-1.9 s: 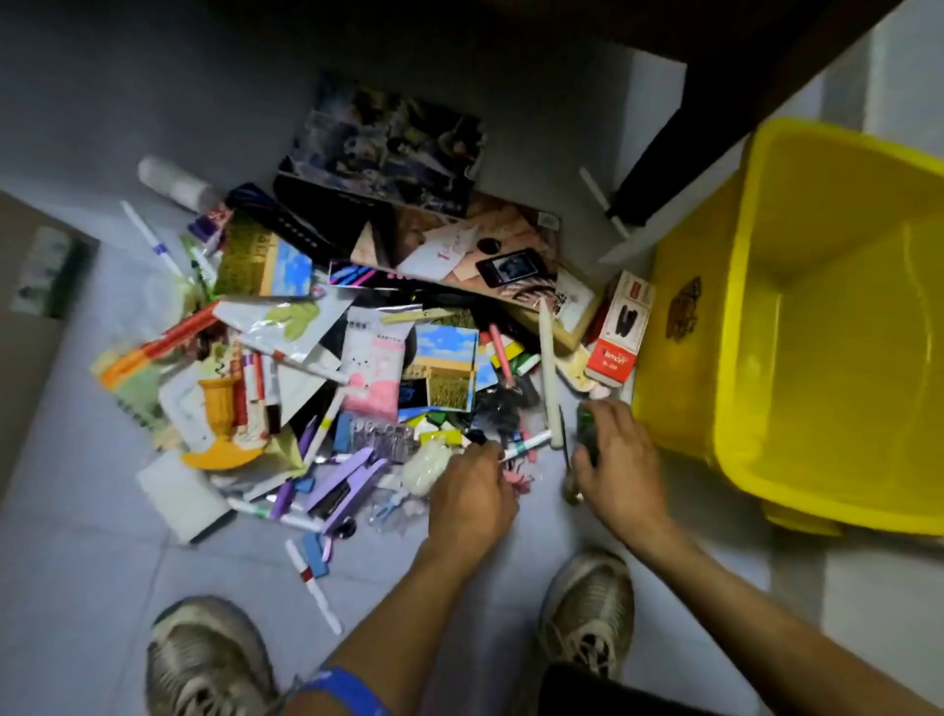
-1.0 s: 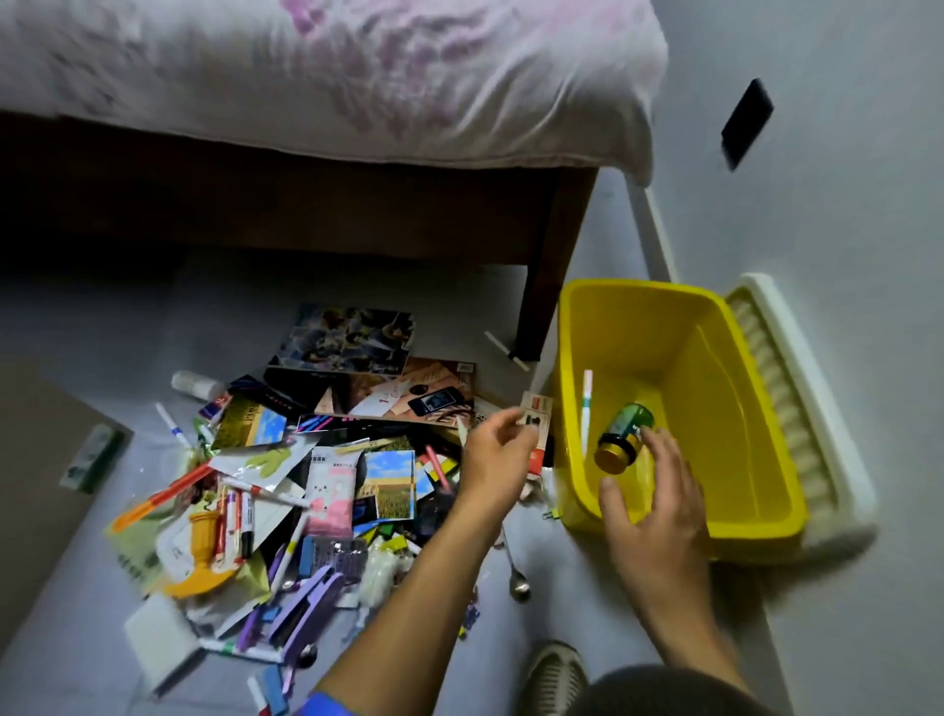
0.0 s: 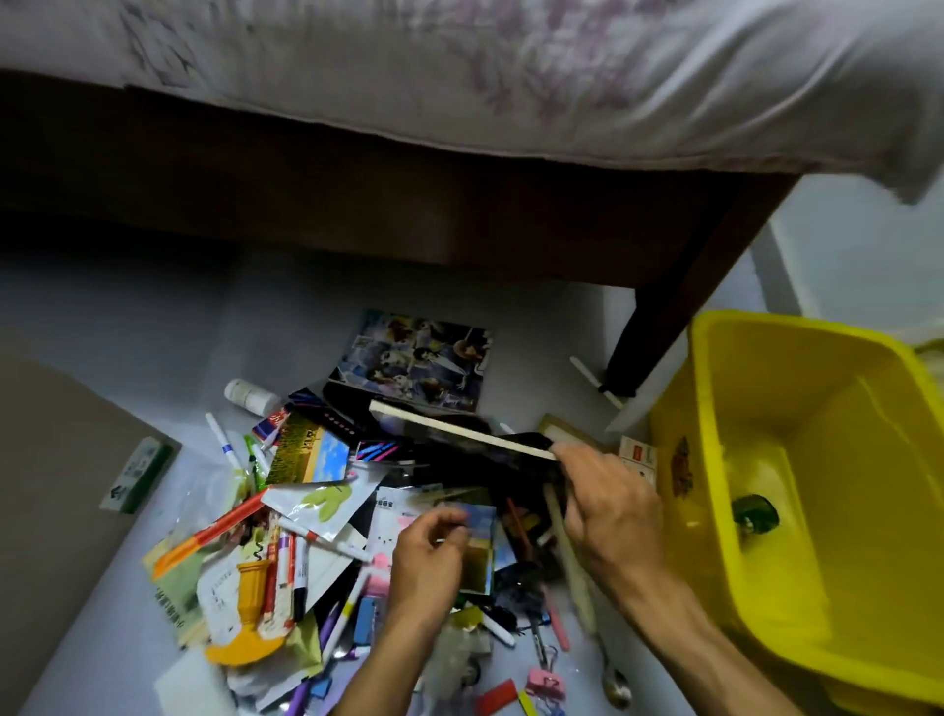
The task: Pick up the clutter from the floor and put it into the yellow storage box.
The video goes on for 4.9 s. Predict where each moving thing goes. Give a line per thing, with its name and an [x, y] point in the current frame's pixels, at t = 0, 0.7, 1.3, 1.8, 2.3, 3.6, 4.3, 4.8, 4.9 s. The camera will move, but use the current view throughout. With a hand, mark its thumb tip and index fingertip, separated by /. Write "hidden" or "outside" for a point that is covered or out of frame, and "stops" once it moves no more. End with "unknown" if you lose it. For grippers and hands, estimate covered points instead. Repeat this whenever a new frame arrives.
peach magazine with phone advert: [465, 435] [777, 497] [777, 497] [777, 497] [777, 497] hidden hidden hidden hidden
comic magazine: [416, 362] [416, 362] [429, 349] [431, 343] [547, 324] hidden hidden hidden hidden
packaged black eye mask: [336, 410] [336, 410] [336, 410] [336, 410] [336, 410] [348, 379] [375, 409] [377, 436] [384, 458]
packaged black eye mask: [420, 458] [420, 458] [420, 458] [420, 458] [420, 458] [420, 458] [495, 412] [501, 404] [521, 395]
left hand: [465, 533]/[473, 521] [570, 562]/[588, 559] [412, 452]/[422, 433] [402, 447]/[414, 429] [430, 462]/[439, 443] [381, 415]/[365, 395] [378, 436]/[349, 389] [371, 479]/[364, 440] [373, 489]/[380, 454]
right hand: [591, 484]/[570, 451] outside [475, 402]/[478, 370] [485, 388]/[477, 377] [640, 412]/[650, 371] [504, 480]/[484, 463] [486, 426]/[496, 381] [479, 406]/[498, 406] [477, 397]/[500, 400]

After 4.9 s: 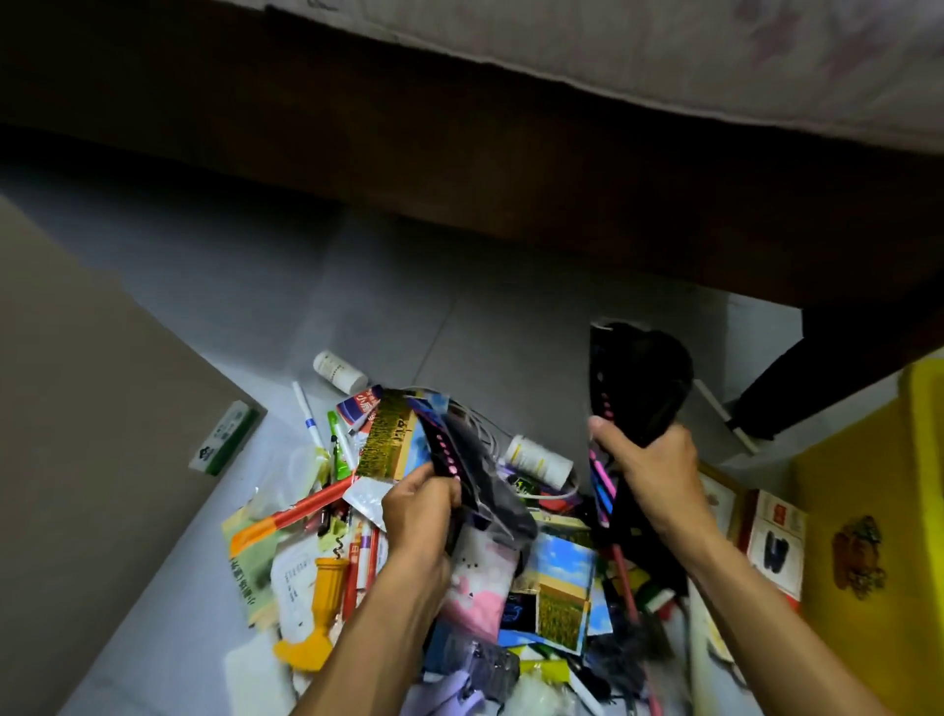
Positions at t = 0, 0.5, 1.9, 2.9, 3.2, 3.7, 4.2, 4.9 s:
packaged black eye mask: [469, 469] [718, 554] outside outside outside hidden hidden hidden
packaged black eye mask: [637, 421] [760, 633] outside stops
small wooden picture frame: [718, 502] hidden [679, 489] [824, 453] outside outside stops
long white candle: [698, 650] [698, 650] [698, 650] [788, 645] [865, 632] outside outside outside
red and white stapler box: [776, 549] [776, 549] [776, 549] [776, 549] [776, 549] [855, 613] outside outside
left hand: [457, 506]/[466, 466] [816, 664]/[864, 621] [546, 583]/[556, 563] outside outside outside [685, 685]/[706, 657] [650, 604]/[671, 583]
right hand: [592, 419]/[613, 424] outside/[829, 587] [689, 576]/[721, 474] [914, 569]/outside outside outside [797, 664]/[824, 600] outside

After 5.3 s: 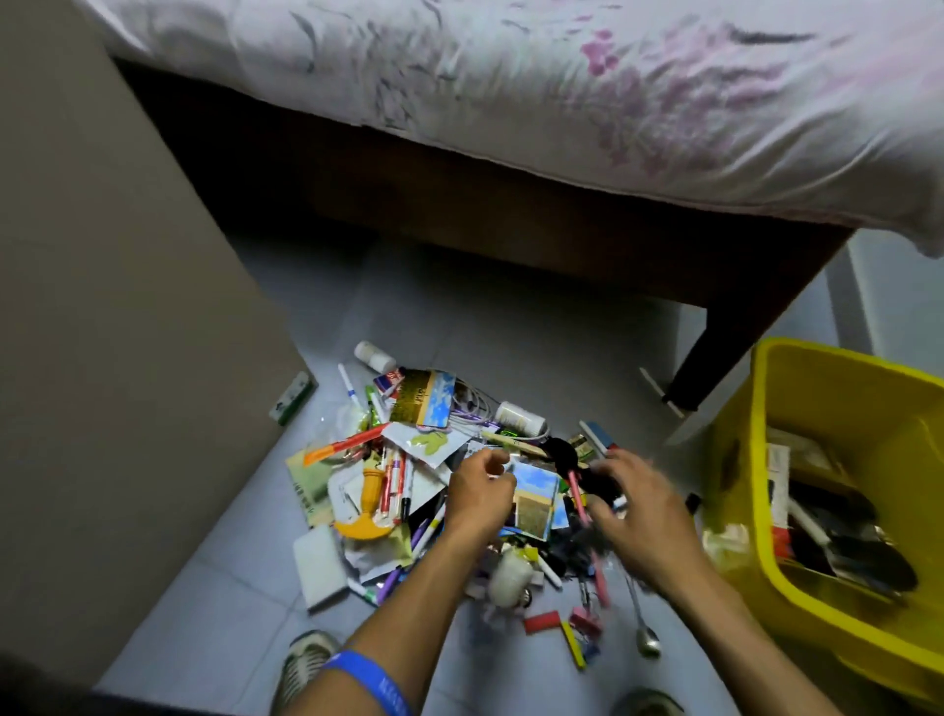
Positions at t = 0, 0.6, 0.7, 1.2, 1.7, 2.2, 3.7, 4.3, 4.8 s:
wheat field postcard with packet and pencil: [425, 399] [409, 391] [409, 388] [365, 412] [372, 397] [550, 341] [777, 483] stops
coiled white cable: [474, 406] [474, 406] [474, 406] [430, 396] [486, 335] [807, 269] [844, 538] stops
black sunglasses: [578, 466] [578, 466] [578, 466] [578, 466] [578, 466] [578, 466] [578, 466] [554, 476] [559, 458]
wheat field postcard with chopsticks: [533, 499] [533, 499] [533, 499] [533, 499] [533, 499] [533, 499] [533, 499] [533, 499] [510, 503]
left hand: [501, 475]/[505, 460] [401, 405]/[391, 399] [395, 413]/[392, 405] [362, 450]/[349, 426] [371, 442]/[361, 418] [542, 404]/[545, 367] [542, 465]/[553, 438] [540, 501]/[524, 443] [522, 441]/[515, 444]
right hand: [581, 500]/[585, 475] [472, 400]/[472, 385] [467, 389]/[474, 371] [459, 396]/[462, 403] [527, 326]/[515, 328] outside/[927, 259] [607, 503]/[604, 462] [560, 517]/[563, 457] [571, 474]/[573, 442]

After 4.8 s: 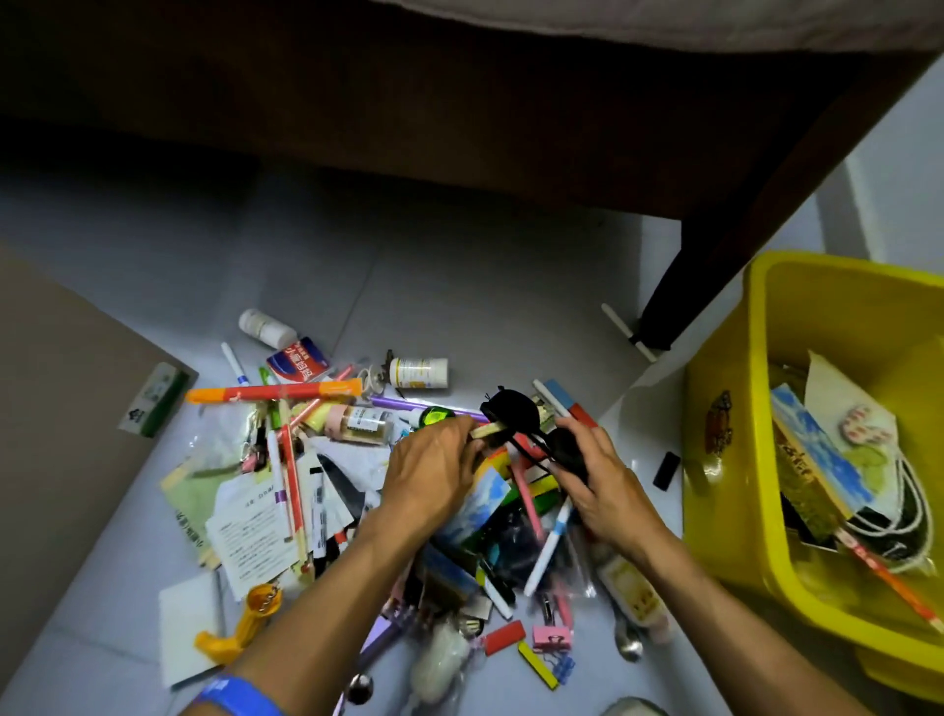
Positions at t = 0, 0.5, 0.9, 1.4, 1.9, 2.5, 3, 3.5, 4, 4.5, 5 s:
black sunglasses: [534, 428] [625, 356] [922, 380] [875, 393] stops
wheat field postcard with chopsticks: [469, 517] [471, 539] [723, 524] [886, 452] [856, 462] [856, 462] [856, 462] hidden hidden hidden hidden
packaged black eye mask with postcard: hidden [353, 480] [353, 480] [353, 480] [400, 465] [418, 496] [400, 424] [665, 436] [845, 463] stops
white bottle with yellow label and small bag: [633, 592] [633, 592] [633, 592] [633, 592] [630, 570] [535, 555] [558, 521] [876, 520] [865, 541] stops
handful of mostly green domino blocks: hidden hidden hidden hidden hidden hidden hidden hidden hidden [530, 510] [481, 495]
left hand: [479, 430]/[472, 432] [501, 397]/[492, 413] [846, 401]/[847, 408] [773, 439]/[805, 471] [447, 539]/[452, 473] [416, 500]/[400, 482] [397, 450]/[381, 432] [774, 449]/[719, 439] [929, 424]/[876, 405] [546, 553]/[548, 530] [489, 506]/[478, 469]
right hand: [550, 463]/[550, 420] [676, 428]/[694, 361] outside outside [616, 603]/[638, 540] [514, 573]/[513, 513] [513, 540]/[529, 508] outside outside [710, 549]/[697, 516] [541, 501]/[540, 480]

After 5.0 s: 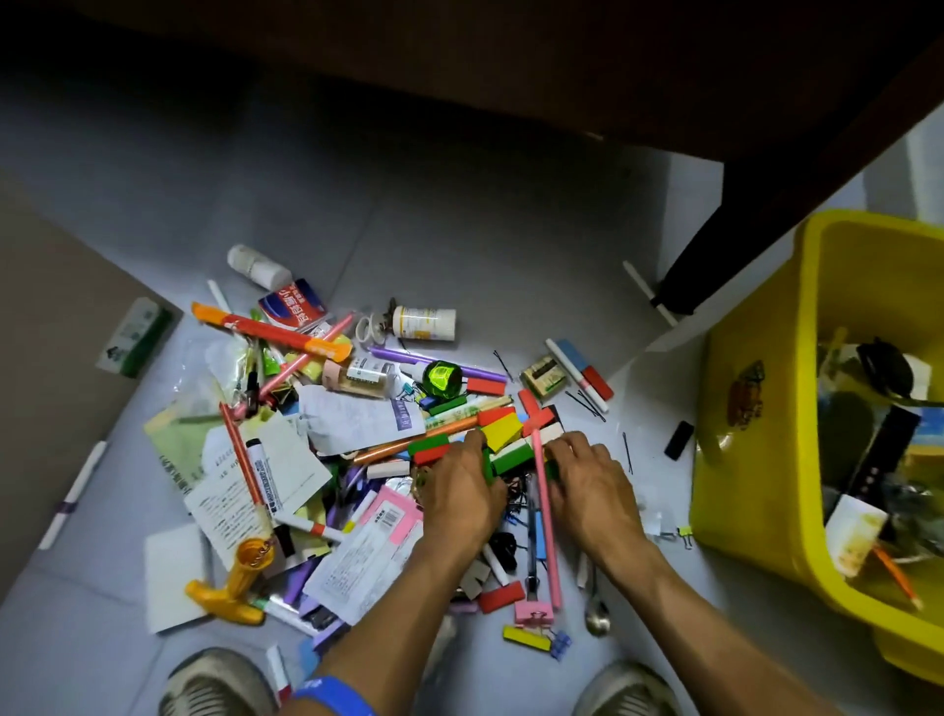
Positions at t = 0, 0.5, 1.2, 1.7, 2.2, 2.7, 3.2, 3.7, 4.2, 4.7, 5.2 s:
handful of mostly green domino blocks: [488, 464] [507, 451] [479, 426] [448, 417] [493, 493] [422, 493] [427, 476] [431, 460] [646, 418] [833, 472] [833, 472]
handful of mostly red domino blocks: [543, 435] [570, 477] [554, 435] [547, 437] [514, 474] [543, 449] [499, 428] [514, 437] [749, 451] [870, 488] [870, 488]
left hand: [496, 474]/[485, 438] [503, 465]/[507, 429] [494, 431]/[487, 427] [466, 425]/[471, 403] [497, 496]/[479, 478] [423, 463]/[433, 460] [436, 449]/[435, 426] [433, 440]/[436, 432] [711, 376]/[790, 393] outside [447, 514]/[459, 507]
right hand: [547, 472]/[547, 451] [568, 481]/[564, 466] [551, 438]/[531, 408] [547, 433]/[537, 432] [512, 469]/[493, 448] [507, 449]/[512, 439] [491, 431]/[493, 413] [490, 416]/[496, 425] [869, 440]/[844, 412] outside [541, 527]/[530, 518]

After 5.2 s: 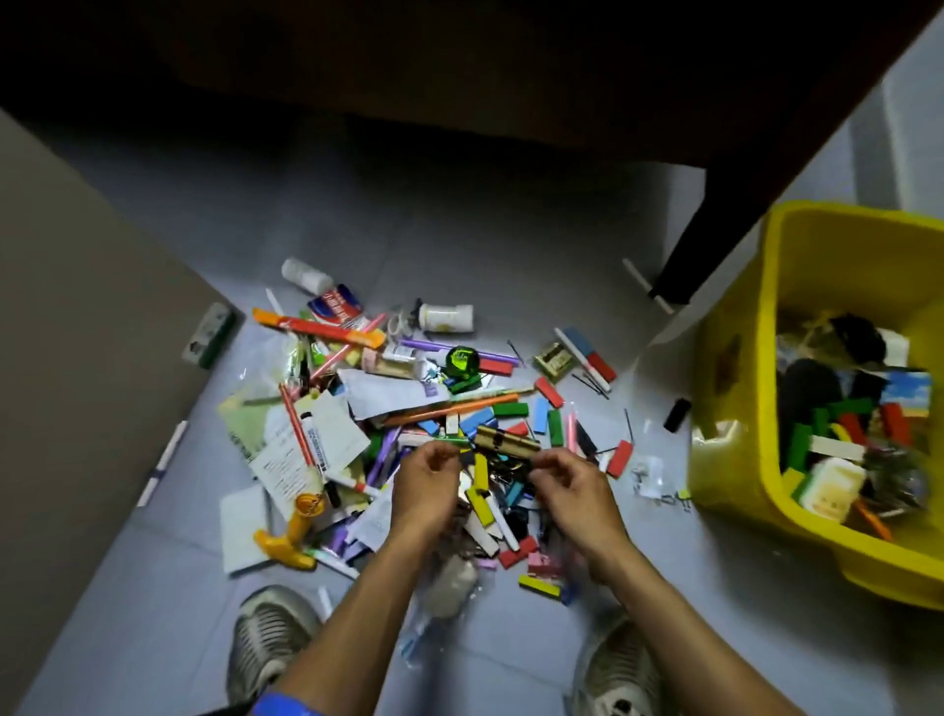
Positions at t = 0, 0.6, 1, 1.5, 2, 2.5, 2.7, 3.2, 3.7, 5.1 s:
handful of colored domino blocks: [481, 495] [481, 495] [481, 495] [472, 493] [465, 498] [517, 532] [515, 529] [484, 460] [504, 410] [536, 411]
yellow and red domino blocks: [540, 586] [540, 586] [540, 586] [540, 586] [523, 578] [620, 461] [628, 453] [594, 459] [543, 429] [626, 408]
left hand: [458, 463]/[468, 457] [475, 465]/[476, 441] [440, 478]/[441, 487] [481, 499]/[463, 482] [478, 492]/[481, 500] [510, 537]/[509, 532] [524, 528]/[516, 522] [490, 436]/[492, 439] [503, 400]/[502, 403] [558, 406]/[531, 406]
right hand: [535, 468]/[525, 461] [528, 513]/[508, 488] [536, 511]/[521, 484] [536, 509]/[533, 498] [537, 589]/[537, 570] [591, 461]/[594, 467] [616, 430]/[616, 450] [587, 452]/[579, 438] [534, 415]/[547, 411] [621, 413]/[635, 396]

